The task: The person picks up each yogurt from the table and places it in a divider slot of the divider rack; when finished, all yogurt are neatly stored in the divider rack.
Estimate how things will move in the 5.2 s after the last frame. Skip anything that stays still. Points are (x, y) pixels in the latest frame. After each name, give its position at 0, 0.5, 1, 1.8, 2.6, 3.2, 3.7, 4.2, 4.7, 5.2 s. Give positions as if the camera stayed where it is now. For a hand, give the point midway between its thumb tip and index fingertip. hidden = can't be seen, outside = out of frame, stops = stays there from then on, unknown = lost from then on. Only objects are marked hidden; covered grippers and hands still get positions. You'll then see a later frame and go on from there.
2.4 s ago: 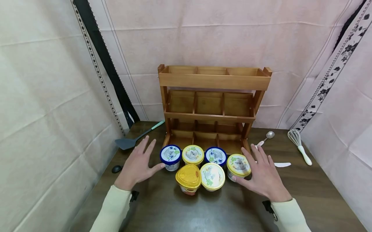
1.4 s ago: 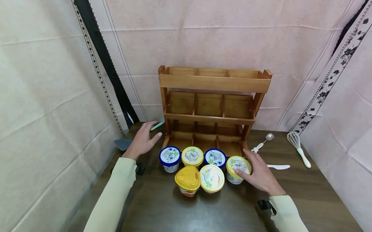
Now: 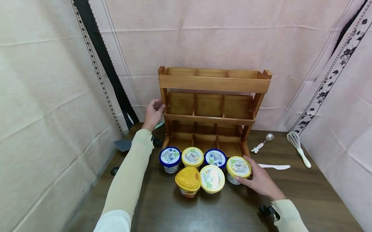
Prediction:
round yogurt cup with yellow-rimmed lid: (238, 169) (238, 169) (238, 170) (239, 167) (240, 151) (241, 143) (236, 142) stops
right hand: (239, 166) (239, 166) (239, 166) (240, 163) (240, 148) (241, 140) (237, 139) (235, 143) (235, 142) (235, 139)

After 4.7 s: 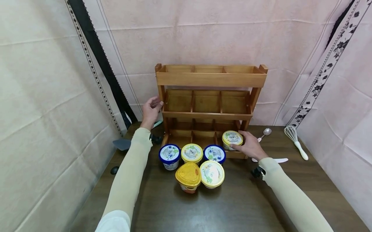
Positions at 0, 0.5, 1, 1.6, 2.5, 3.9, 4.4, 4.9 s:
round yogurt cup with blue-rimmed lid: (214, 156) (214, 156) (214, 156) (214, 155) (215, 154) (212, 139) (209, 137) (207, 139)
right hand: (234, 138) (234, 134) (223, 145) (217, 153) (216, 153) (214, 136) (211, 135) (209, 139)

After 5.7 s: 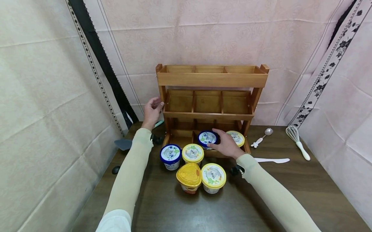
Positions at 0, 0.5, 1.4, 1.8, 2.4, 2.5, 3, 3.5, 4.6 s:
round yogurt cup with yellow-rimmed lid: (193, 155) (193, 155) (193, 155) (192, 155) (193, 156) (192, 155) (191, 147) (189, 140) (180, 137)
right hand: (209, 137) (203, 139) (194, 151) (194, 153) (192, 152) (192, 152) (192, 143) (190, 136) (181, 133)

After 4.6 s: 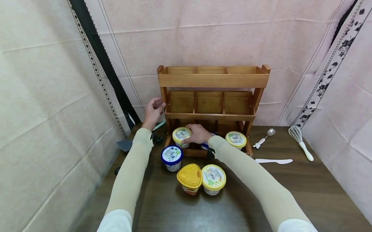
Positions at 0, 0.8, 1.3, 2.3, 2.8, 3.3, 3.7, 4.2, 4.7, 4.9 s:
round yogurt cup with yellow-rimmed lid: (213, 179) (213, 179) (213, 179) (213, 179) (213, 179) (213, 179) (212, 179) (214, 176) (217, 171) (220, 163)
right hand: (182, 134) (181, 136) (184, 134) (200, 144) (211, 158) (213, 171) (213, 175) (214, 171) (218, 167) (221, 160)

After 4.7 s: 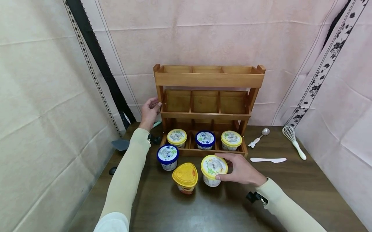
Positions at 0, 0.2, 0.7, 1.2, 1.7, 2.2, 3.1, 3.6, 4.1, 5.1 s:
round yogurt cup with yellow-rimmed lid: (213, 170) (216, 162) (223, 141) (227, 125) (232, 109) (236, 100) (234, 103) stops
right hand: (214, 166) (217, 159) (225, 138) (229, 121) (234, 105) (238, 97) (235, 101) (237, 101) (231, 109) (197, 146)

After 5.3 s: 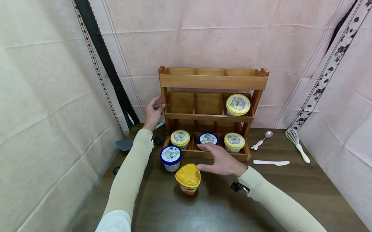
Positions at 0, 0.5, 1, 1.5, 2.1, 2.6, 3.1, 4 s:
yogurt cup with triangular yellow lid: (188, 179) (188, 179) (188, 179) (191, 171) (195, 161) (198, 150) (200, 131) (210, 103)
right hand: (196, 157) (191, 170) (188, 176) (192, 168) (197, 157) (200, 146) (202, 128) (211, 102)

